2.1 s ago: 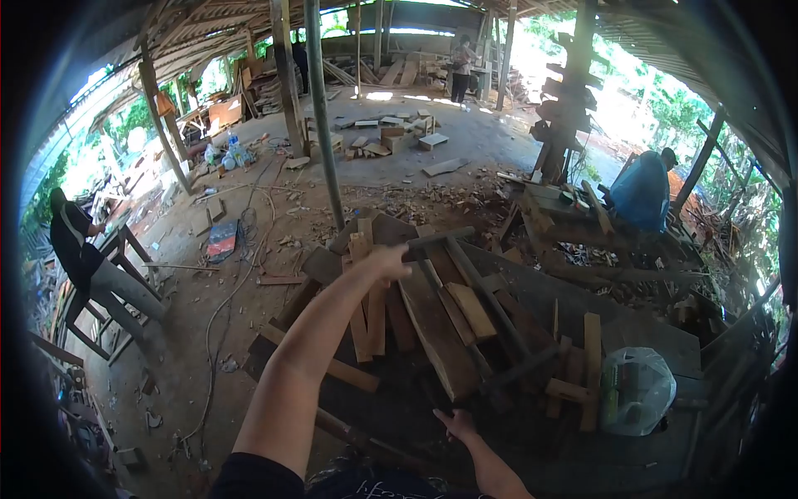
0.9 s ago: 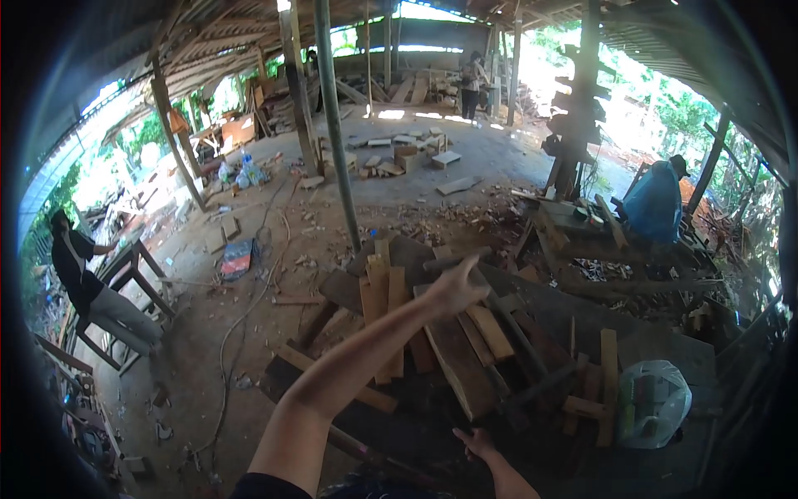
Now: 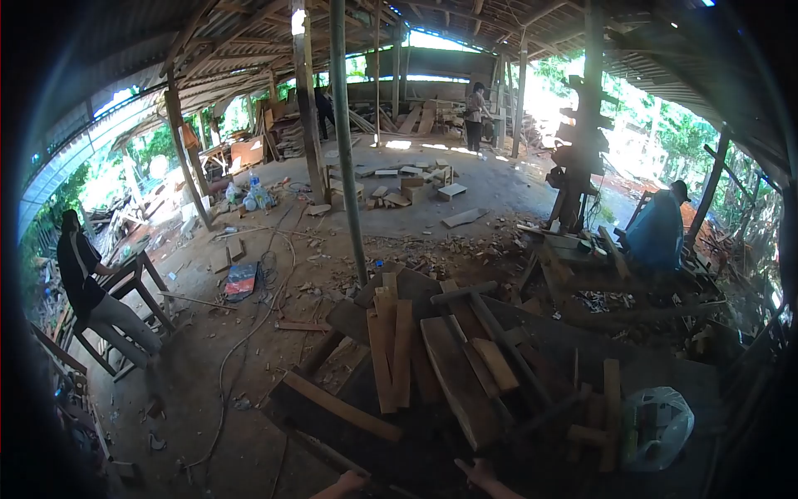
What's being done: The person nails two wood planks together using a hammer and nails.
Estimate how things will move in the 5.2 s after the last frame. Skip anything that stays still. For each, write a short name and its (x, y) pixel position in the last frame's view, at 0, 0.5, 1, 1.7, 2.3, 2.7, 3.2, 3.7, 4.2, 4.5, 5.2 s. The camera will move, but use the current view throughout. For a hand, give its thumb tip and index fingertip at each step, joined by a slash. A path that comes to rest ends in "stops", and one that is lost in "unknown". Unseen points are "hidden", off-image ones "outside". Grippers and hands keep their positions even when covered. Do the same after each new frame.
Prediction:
narrow light-brown wooden plank: (339, 408) (339, 408) (339, 408) (339, 408) (339, 408) (339, 408) (339, 408) (339, 408) (339, 408) (339, 408) (279, 358)
left hand: (374, 481)/(369, 477) (386, 486)/(378, 474) (474, 312)/(453, 276) (450, 275)/(445, 238) (437, 278)/(423, 244) (441, 366)/(433, 332) (529, 268)/(518, 232) (438, 455)/(435, 443) (374, 484)/(368, 476) (353, 435)/(348, 422) (355, 424)/(356, 405)

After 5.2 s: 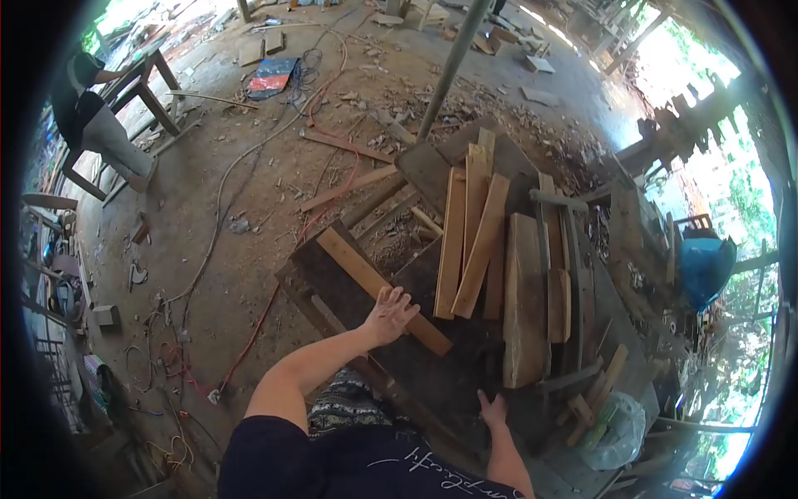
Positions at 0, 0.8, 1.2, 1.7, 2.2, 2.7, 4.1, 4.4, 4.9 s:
narrow light-brown wooden plank: (380, 289) hidden hidden hidden hidden hidden (526, 381) (483, 343) (476, 386)
left hand: (406, 331)/(416, 306) (471, 391)/(470, 336) (456, 429)/(457, 368) (441, 421)/(420, 385) (364, 422)/(349, 386) (469, 423)/(462, 382) (422, 352)/(442, 327) (415, 349)/(437, 330) (418, 351)/(436, 336)

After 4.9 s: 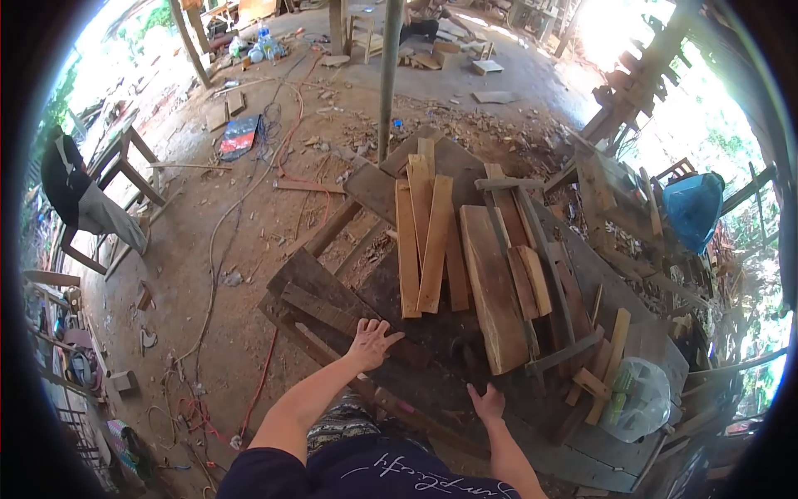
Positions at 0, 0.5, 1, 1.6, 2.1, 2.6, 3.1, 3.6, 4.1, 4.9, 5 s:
narrow light-brown wooden plank: (352, 328) (350, 331) (353, 340) (351, 336) (355, 330) (394, 369) (367, 410) (343, 372) (286, 323) (305, 294) (305, 295)
claw hammer with wooden handle: (478, 382) (477, 384) (478, 386) (474, 383) (461, 403) (471, 407) (466, 409) (462, 405) (431, 373) (396, 341) (389, 331)
left hand: (387, 350)/(402, 333) (398, 371)/(408, 345) (399, 385)/(402, 355) (394, 373)/(399, 343) (396, 359)/(400, 336) (405, 374)/(405, 360) (377, 379)/(389, 393) (357, 377)/(348, 361) (329, 308)/(315, 290) (352, 294)/(344, 270) (354, 293)/(346, 270)
right hand: (469, 386)/(485, 392) (469, 389)/(485, 394) (471, 391)/(486, 394) (469, 392)/(478, 389) (453, 412)/(458, 412) (459, 416)/(465, 417) (457, 417)/(463, 415) (453, 413)/(460, 407) (415, 387)/(434, 377) (388, 352)/(392, 349) (383, 339)/(384, 340)

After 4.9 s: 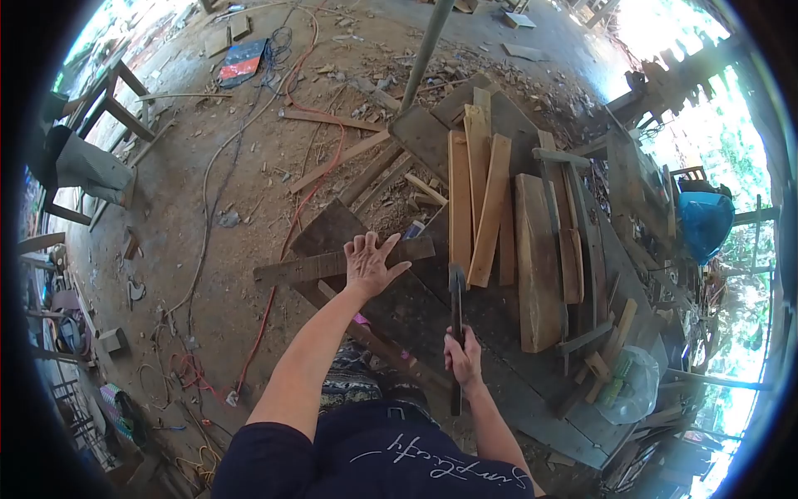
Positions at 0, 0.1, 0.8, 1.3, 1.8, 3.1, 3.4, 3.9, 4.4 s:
narrow light-brown wooden plank: (345, 262) (345, 262) (341, 263) (344, 264) (343, 264) (363, 277) (386, 277) (381, 275) (379, 276)
claw hammer with wooden handle: (456, 324) (452, 314) (470, 281) (443, 288) (455, 278) (502, 360) (506, 356) (470, 337) (476, 351)
left hand: (404, 265)/(396, 235) (407, 264)/(397, 235) (404, 263)/(395, 238) (406, 263)/(395, 239) (404, 265)/(396, 240) (416, 308)/(423, 293) (432, 301)/(438, 289) (417, 277)/(413, 261) (415, 283)/(414, 264)
right hand: (449, 336)/(449, 332) (446, 323)/(445, 323) (466, 292)/(453, 300) (444, 291)/(436, 306) (459, 279)/(448, 297) (491, 376)/(500, 367) (501, 377)/(510, 366) (474, 354)/(479, 338) (483, 373)/(486, 353)

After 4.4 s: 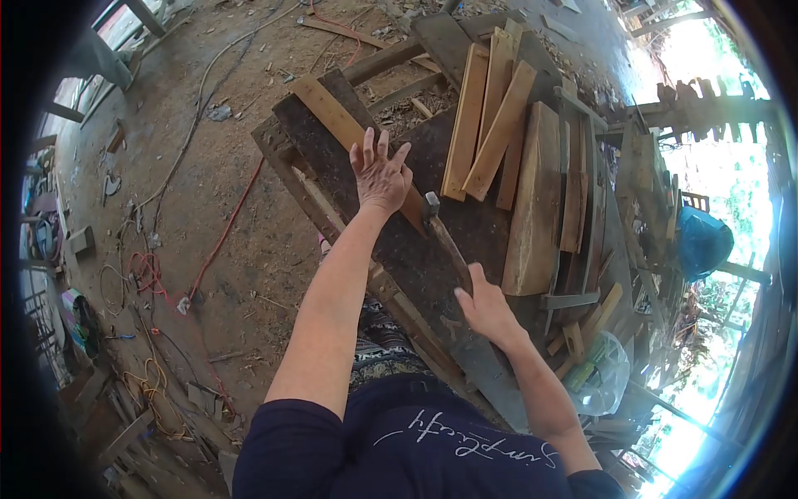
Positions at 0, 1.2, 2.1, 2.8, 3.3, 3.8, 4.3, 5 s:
narrow light-brown wooden plank: (363, 151) (384, 141) (378, 142) (383, 143) (381, 146) (377, 142) (368, 178) (369, 187)
claw hammer with wooden handle: (459, 262) (497, 241) (471, 238) (466, 240) (468, 241) (468, 269) (480, 271) (434, 224)
left hand: (402, 168)/(407, 147) (426, 155)/(429, 130) (416, 160)/(427, 133) (415, 162)/(430, 134) (415, 162)/(428, 136) (422, 160)/(422, 136) (421, 225)/(423, 193) (402, 218)/(427, 190)
right hand: (463, 292)/(470, 268) (521, 322)/(505, 304) (482, 323)/(479, 294) (475, 316)/(472, 285) (473, 326)/(477, 290) (488, 347)/(489, 314) (469, 339)/(479, 317) (399, 247)/(418, 258)

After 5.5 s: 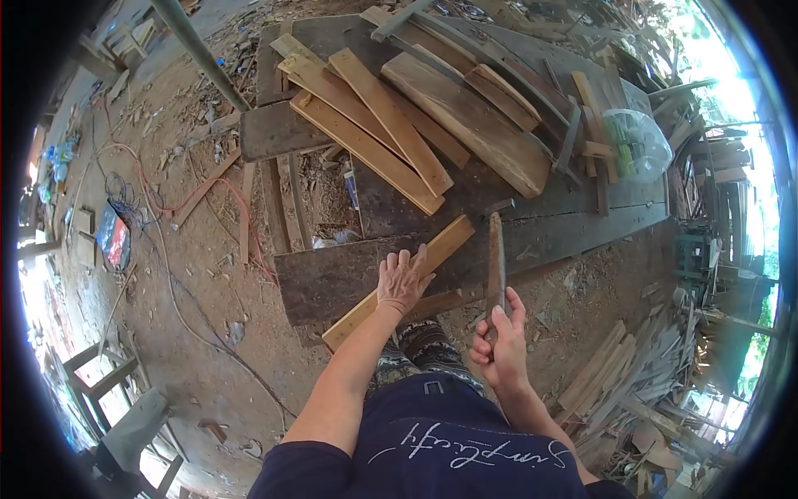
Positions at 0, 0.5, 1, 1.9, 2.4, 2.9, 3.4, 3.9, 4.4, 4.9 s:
claw hammer with wooden handle: (496, 272) (481, 300) (503, 283) (538, 226) (545, 227) (531, 247) (515, 246) (512, 276) (418, 293) (495, 322)
left hand: (430, 277)/(422, 244) (430, 286)/(425, 255) (398, 265)/(387, 247) (391, 264)/(381, 243) (392, 264)/(382, 243) (391, 268)/(380, 247) (392, 269)/(380, 247) (392, 269)/(381, 247) (391, 264)/(380, 244) (396, 261)/(391, 248)
right hand: (498, 308)/(506, 290) (481, 332)/(493, 312) (512, 309)/(515, 307) (573, 290)/(581, 281) (586, 274)/(602, 259) (550, 214)/(562, 209) (593, 182)/(589, 203) (603, 271)/(591, 286) (410, 370)/(418, 371) (635, 349)/(615, 362)

